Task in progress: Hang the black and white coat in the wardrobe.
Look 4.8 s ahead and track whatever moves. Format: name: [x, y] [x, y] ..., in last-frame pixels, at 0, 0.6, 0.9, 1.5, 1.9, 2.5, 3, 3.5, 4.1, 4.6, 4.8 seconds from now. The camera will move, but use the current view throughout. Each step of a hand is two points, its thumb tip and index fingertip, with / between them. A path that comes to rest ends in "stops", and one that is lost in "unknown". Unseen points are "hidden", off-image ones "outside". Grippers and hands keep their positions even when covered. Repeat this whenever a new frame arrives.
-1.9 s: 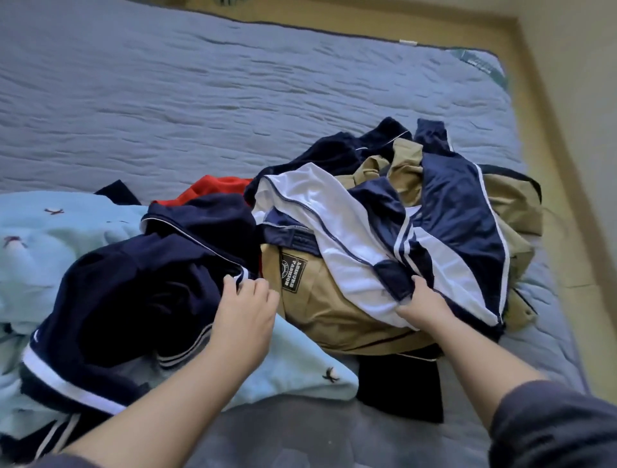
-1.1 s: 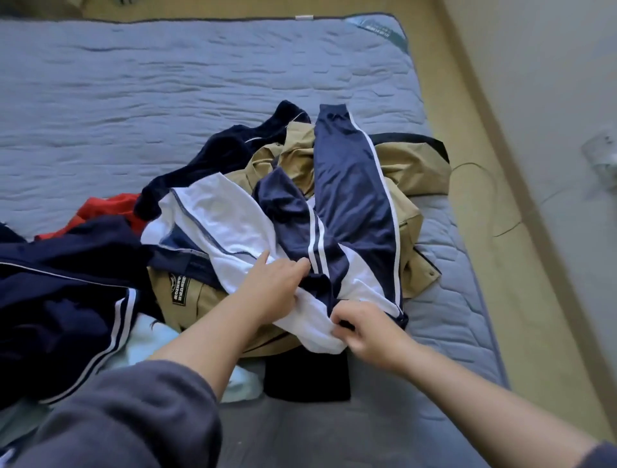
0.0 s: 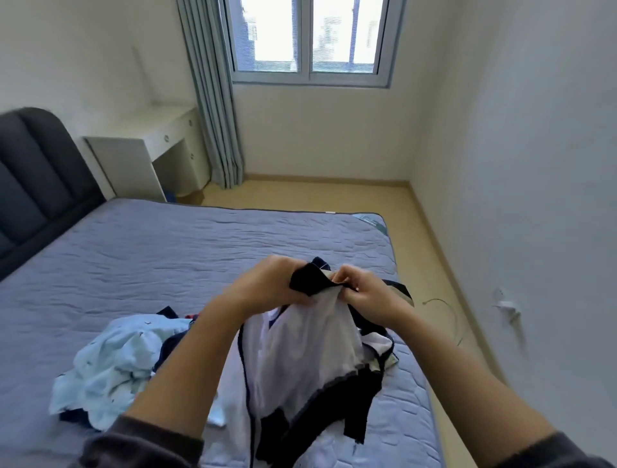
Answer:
black and white zip jacket: [308, 362] [275, 314] [277, 300] [278, 322] [297, 285] [312, 286] [312, 288] [314, 356] stops
left hand: [308, 301]/[314, 285] [257, 210]/[230, 211] [213, 178]/[195, 186] [193, 254]/[194, 234] [196, 203]/[196, 202] [226, 184]/[225, 190] [288, 169]/[278, 171] [279, 379]/[284, 375] [297, 441]/[304, 438] [320, 425]/[315, 423] [325, 415]/[324, 424]
right hand: [336, 289]/[334, 289] [306, 292]/[308, 297] [309, 291]/[318, 285] [356, 288]/[367, 278] [339, 219]/[343, 217] [413, 178]/[411, 179] [342, 180]/[348, 157] [338, 386]/[341, 367] [311, 428]/[313, 430] [343, 415]/[344, 410] [337, 416]/[334, 415]

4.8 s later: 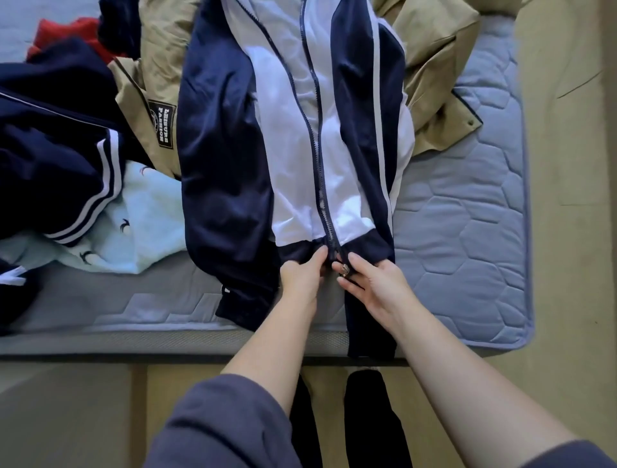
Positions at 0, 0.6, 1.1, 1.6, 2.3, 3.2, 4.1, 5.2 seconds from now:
black and white zip jacket: [297, 140] [296, 142] [293, 135] [293, 134] [295, 137] [283, 135] [295, 144] [293, 163]
left hand: [324, 248]/[323, 258] [312, 235]/[312, 248] [314, 227]/[316, 258] [310, 227]/[308, 250] [325, 234]/[310, 262] [250, 259]/[218, 273] [293, 272]/[284, 279] [292, 250]/[274, 263]
right hand: [348, 255]/[342, 251] [343, 269]/[334, 257] [336, 256]/[339, 253] [334, 248]/[342, 248] [341, 243]/[330, 256] [328, 211]/[318, 221] [325, 191]/[319, 205] [335, 181]/[327, 192]

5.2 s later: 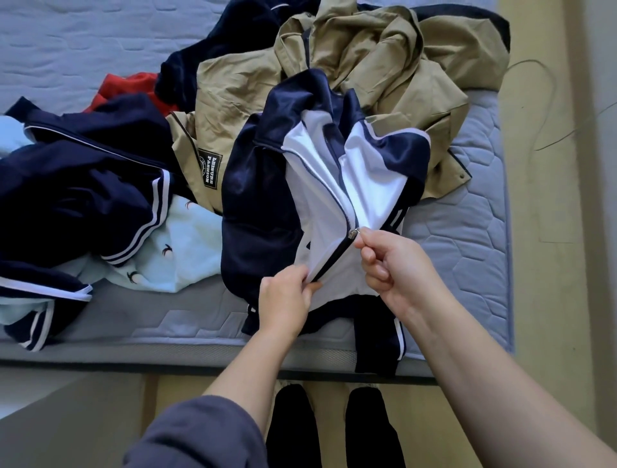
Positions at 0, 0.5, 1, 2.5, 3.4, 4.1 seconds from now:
black and white zip jacket: [318, 207] [320, 218] [329, 225] [302, 248] hidden hidden
left hand: [316, 279]/[303, 290] [307, 296]/[296, 305] [307, 293]/[295, 299] [248, 229]/[267, 227] unknown
right hand: [361, 234]/[357, 244] [365, 236]/[364, 242] [373, 229]/[369, 242] [333, 255]/[331, 259] unknown

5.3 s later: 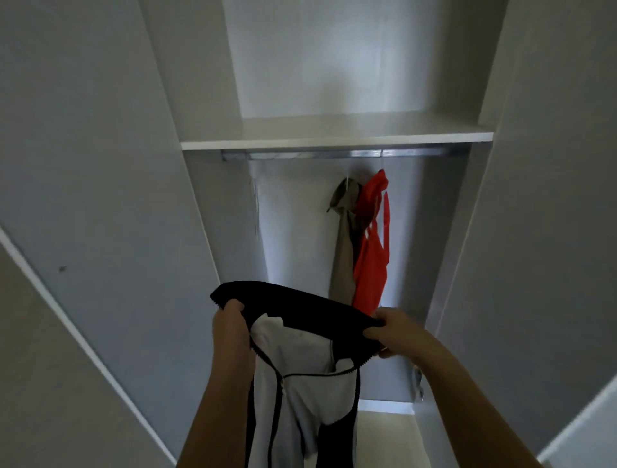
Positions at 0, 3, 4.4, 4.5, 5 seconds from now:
black and white zip jacket: [301, 371] [280, 290] [290, 290] [288, 293] [294, 303]
white wire hanger: [256, 205] [316, 229] [330, 234] [330, 239] [352, 220]
left hand: [240, 303]/[247, 303] [245, 217]/[248, 220] [236, 180]/[241, 182] [228, 181]/[230, 189] [258, 172]/[261, 185]
right hand: [366, 330]/[365, 329] [341, 275]/[339, 283] [346, 254]/[348, 271] [349, 259]/[349, 279] [378, 228]/[366, 254]

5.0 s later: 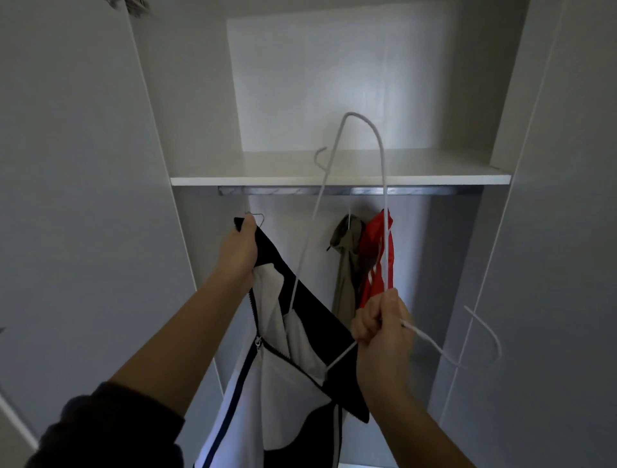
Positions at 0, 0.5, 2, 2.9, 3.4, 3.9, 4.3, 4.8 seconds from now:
black and white zip jacket: [284, 371] [276, 362] [353, 351] [324, 263] [324, 266] [325, 280] [329, 278] [329, 276]
white wire hanger: [357, 285] [333, 301] [354, 280] [311, 211] [316, 219] stops
left hand: [248, 215]/[252, 228] [229, 217]/[243, 225] [321, 289]/[317, 292] [298, 219]/[293, 226] [297, 226]/[292, 233] [291, 225]/[292, 236] [290, 223]/[291, 233] [283, 233]/[284, 231]
right hand: [387, 288]/[372, 322] [350, 305]/[342, 332] [344, 280]/[350, 298] [310, 206]/[310, 218] [317, 212]/[316, 223] [311, 273]/[319, 280] [326, 269]/[326, 273] [316, 275]/[313, 282]

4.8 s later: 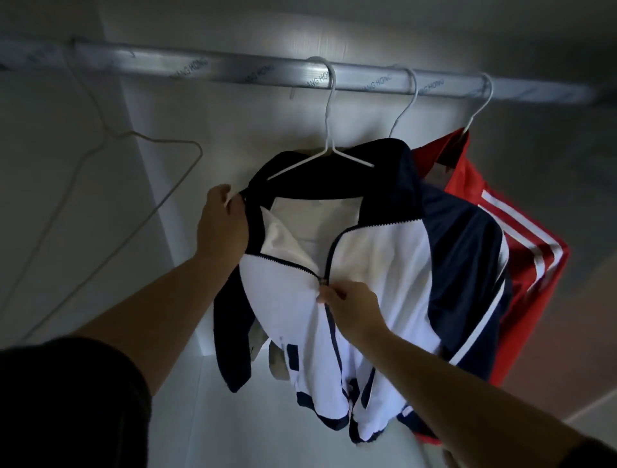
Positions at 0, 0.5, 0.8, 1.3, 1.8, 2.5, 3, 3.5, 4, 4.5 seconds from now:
black and white zip jacket: [357, 290] [320, 281] [310, 270] [328, 265] [332, 268] [311, 285] [320, 280] [324, 271] [332, 259] [337, 273]
white wire hanger: [329, 152] [329, 152] [329, 152] [329, 152] [329, 152] [329, 152] [329, 152] [329, 152] [317, 141] [310, 146]
left hand: [235, 195]/[235, 190] [293, 278]/[280, 266] [281, 251]/[269, 242] [292, 248]/[293, 248] [296, 262]/[301, 263] [265, 305]/[256, 299] [281, 293]/[271, 299] [274, 261]/[279, 261] [319, 160]/[333, 164] [308, 164]/[308, 171]
right hand: [324, 287]/[319, 303] [334, 269]/[331, 286] [340, 259]/[334, 253] [364, 254]/[355, 242] [369, 262]/[361, 255] [266, 273]/[270, 277] [281, 204]/[281, 209] [388, 187]/[381, 182] [383, 235]/[375, 243] [410, 287]/[407, 278]

